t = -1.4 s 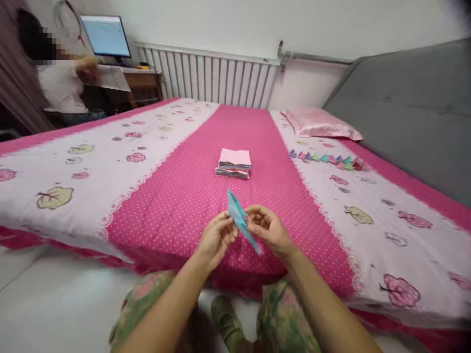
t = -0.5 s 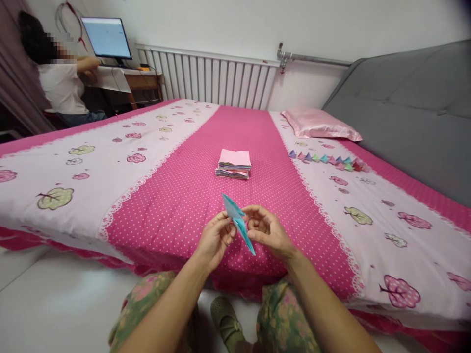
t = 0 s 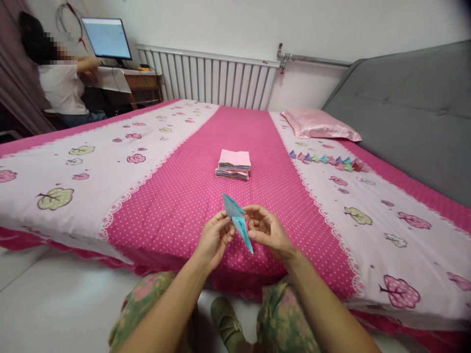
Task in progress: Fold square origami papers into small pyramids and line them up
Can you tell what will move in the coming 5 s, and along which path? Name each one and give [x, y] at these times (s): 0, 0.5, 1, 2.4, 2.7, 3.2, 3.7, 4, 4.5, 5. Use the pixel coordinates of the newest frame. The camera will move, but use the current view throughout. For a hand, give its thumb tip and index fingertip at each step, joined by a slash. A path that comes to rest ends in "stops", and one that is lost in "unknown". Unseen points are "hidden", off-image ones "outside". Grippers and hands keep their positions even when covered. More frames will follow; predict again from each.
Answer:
light blue origami paper: [238, 219] [238, 217] [247, 224] [252, 226] [255, 224] [247, 229] [248, 230] [241, 224] [248, 231] [249, 231]
left hand: [234, 217]/[236, 214] [235, 217]/[235, 214] [242, 224]/[243, 221] [244, 222]/[249, 218] [246, 221]/[248, 212] [244, 227]/[241, 206] [241, 231]/[247, 213] [241, 221]/[238, 207] [243, 228]/[248, 216] [243, 235]/[249, 223]
right hand: [248, 234]/[244, 212] [250, 232]/[246, 210] [261, 214]/[253, 209] [244, 226]/[241, 214] [251, 218]/[248, 210] [254, 226]/[241, 210] [253, 229]/[246, 221] [254, 230]/[247, 221] [252, 230]/[250, 228] [251, 232]/[246, 217]

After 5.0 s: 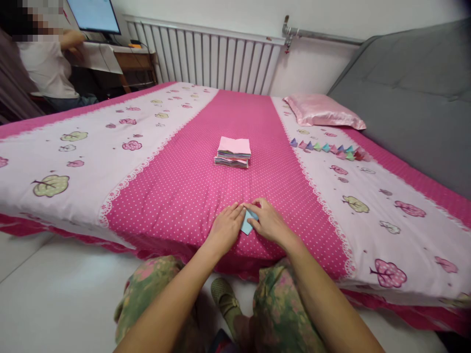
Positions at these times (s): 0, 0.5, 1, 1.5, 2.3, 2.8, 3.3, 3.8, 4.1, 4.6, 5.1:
left hand: [241, 222]/[247, 211] [239, 224]/[245, 214] [234, 227]/[234, 231] [234, 218]/[236, 212] [241, 236]/[253, 231] [236, 229]/[244, 220] [240, 227]/[245, 222] [240, 222]/[244, 222] [237, 217]/[236, 220] [233, 213]/[228, 218] [238, 216]/[242, 217]
right hand: [249, 219]/[244, 204] [254, 222]/[250, 212] [257, 223]/[255, 220] [258, 224]/[255, 220] [254, 219]/[240, 208] [257, 226]/[247, 215] [257, 225]/[246, 216] [254, 226]/[247, 217] [256, 220]/[252, 219] [255, 212]/[257, 218] [255, 213]/[257, 218]

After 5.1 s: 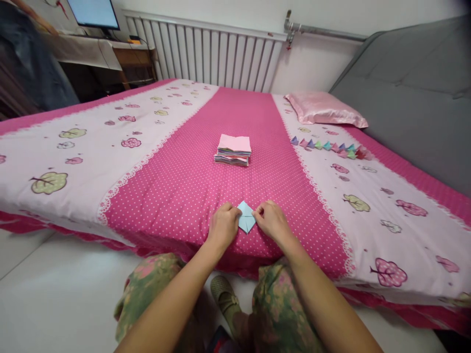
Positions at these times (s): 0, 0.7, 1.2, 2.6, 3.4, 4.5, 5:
light blue origami paper: [245, 217] [247, 216] [246, 216] [245, 217] [243, 217] [240, 213] [247, 205]
left hand: [237, 214]/[241, 215] [244, 214]/[241, 211] [246, 215]/[245, 214] [241, 215]/[245, 213] [233, 214]/[238, 212] [237, 213]/[236, 213] [235, 209]/[242, 203]
right hand: [255, 211]/[257, 217] [256, 211]/[258, 214] [251, 214]/[250, 212] [249, 213]/[244, 210] [244, 215]/[244, 212] [244, 212]/[235, 198] [251, 206]/[253, 201]

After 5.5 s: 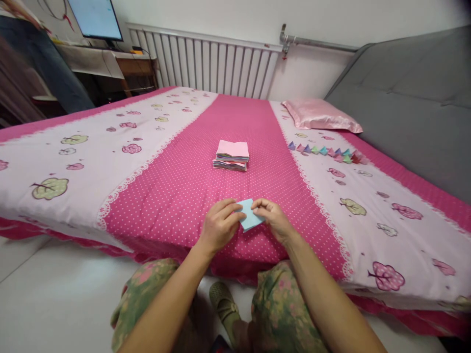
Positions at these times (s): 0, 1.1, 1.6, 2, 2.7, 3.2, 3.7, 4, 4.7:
left hand: [239, 217]/[246, 218] [236, 227]/[242, 219] [238, 225]/[241, 218] [237, 217]/[239, 218] [231, 210]/[228, 214] [256, 242]/[250, 219] [256, 243]/[247, 218] [253, 243]/[245, 217] [252, 243]/[244, 217]
right hand: [254, 211]/[253, 209] [252, 227]/[249, 218] [251, 227]/[249, 219] [252, 225]/[249, 220] [253, 215]/[256, 222] [256, 215]/[257, 220] [259, 218]/[257, 218] [252, 216]/[251, 217] [246, 217]/[251, 215]

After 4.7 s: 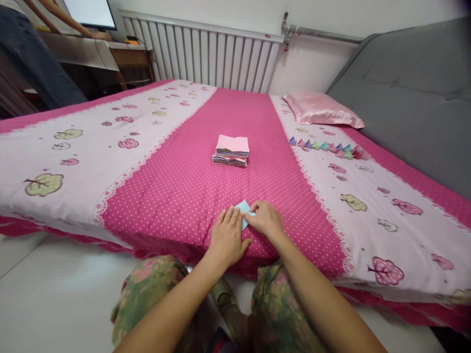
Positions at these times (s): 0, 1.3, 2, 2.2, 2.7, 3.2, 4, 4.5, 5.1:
light blue origami paper: [244, 214] [245, 213] [239, 213] [239, 215] [247, 212] [241, 216] [233, 215] [236, 216] [233, 221]
left hand: [252, 239]/[244, 214] [250, 235]/[244, 212] [237, 214]/[235, 215] [236, 216]/[233, 221] [227, 212]/[226, 216] [242, 210]/[241, 217] [237, 209]/[239, 214] [241, 215]/[242, 218] [237, 208]/[235, 218]
right hand: [246, 213]/[251, 212] [256, 203]/[255, 206] [239, 212]/[241, 200] [238, 214]/[239, 201] [247, 210]/[250, 198] [240, 219]/[241, 201] [243, 213]/[241, 210] [243, 211]/[249, 207] [243, 208]/[248, 203]

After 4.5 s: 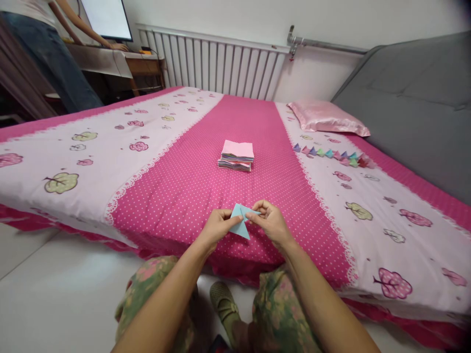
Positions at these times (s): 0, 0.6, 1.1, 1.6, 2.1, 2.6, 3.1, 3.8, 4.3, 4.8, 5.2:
light blue origami paper: [241, 219] [238, 223] [239, 222] [244, 213] [248, 212] [242, 205] [239, 211] [240, 213] [238, 210] [236, 202] [237, 201]
left hand: [246, 218]/[246, 221] [242, 211]/[239, 220] [239, 208]/[239, 217] [241, 209]/[243, 214] [249, 221]/[248, 221] [244, 213]/[243, 210] [245, 216]/[244, 212] [247, 219]/[249, 216] [241, 213]/[242, 211] [238, 206]/[235, 211] [235, 204]/[233, 201]
right hand: [247, 214]/[254, 211] [248, 211]/[252, 207] [262, 200]/[258, 198] [246, 212]/[247, 215] [248, 215]/[253, 196] [250, 211]/[247, 203] [249, 212]/[246, 211] [251, 212]/[248, 213] [254, 209]/[252, 211] [255, 206]/[256, 211] [251, 211]/[253, 215]

